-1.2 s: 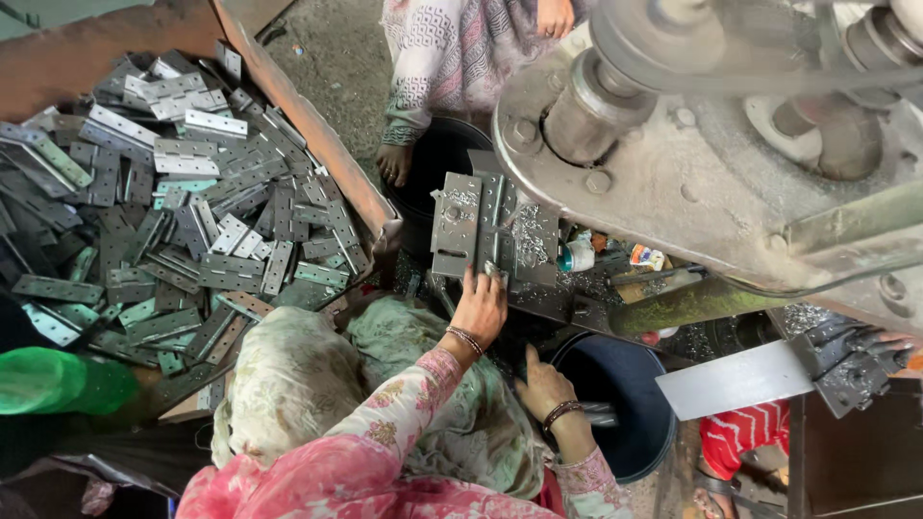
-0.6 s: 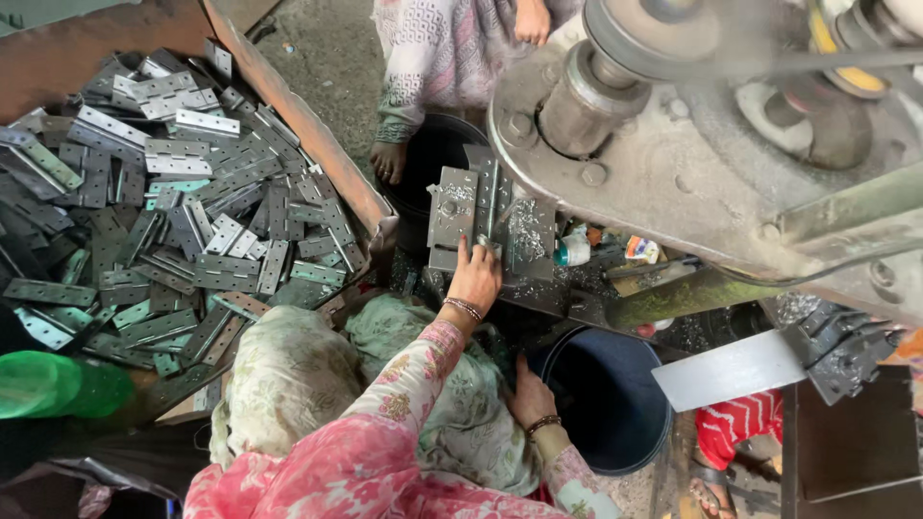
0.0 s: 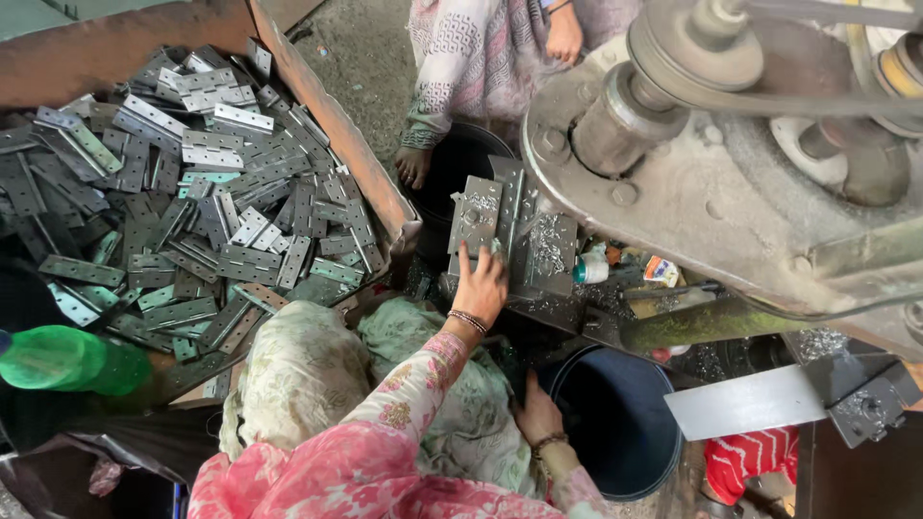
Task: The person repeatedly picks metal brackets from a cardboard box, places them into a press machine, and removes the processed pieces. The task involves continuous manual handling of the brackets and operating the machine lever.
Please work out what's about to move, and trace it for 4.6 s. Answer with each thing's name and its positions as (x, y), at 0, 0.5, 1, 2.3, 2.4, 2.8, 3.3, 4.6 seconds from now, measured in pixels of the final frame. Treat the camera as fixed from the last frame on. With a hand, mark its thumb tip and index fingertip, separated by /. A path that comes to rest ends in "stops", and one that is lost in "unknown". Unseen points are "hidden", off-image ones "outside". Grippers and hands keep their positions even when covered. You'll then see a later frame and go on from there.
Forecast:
steel hinge bracket: (512, 211) (515, 209) (516, 216) (504, 288) (519, 302) (524, 270) (513, 256) (520, 216)
left hand: (506, 281)/(504, 255) (504, 264)/(500, 255) (508, 247)/(504, 241) (500, 317)/(507, 295) (502, 317)/(509, 296) (492, 266)/(491, 234) (509, 290)/(503, 280) (511, 249)/(508, 238)
right hand: (512, 397)/(533, 361) (514, 400)/(536, 366) (514, 400)/(534, 363) (525, 352)/(545, 324) (534, 333)/(557, 303) (536, 294)/(540, 275) (528, 369)/(538, 330) (517, 403)/(539, 370)

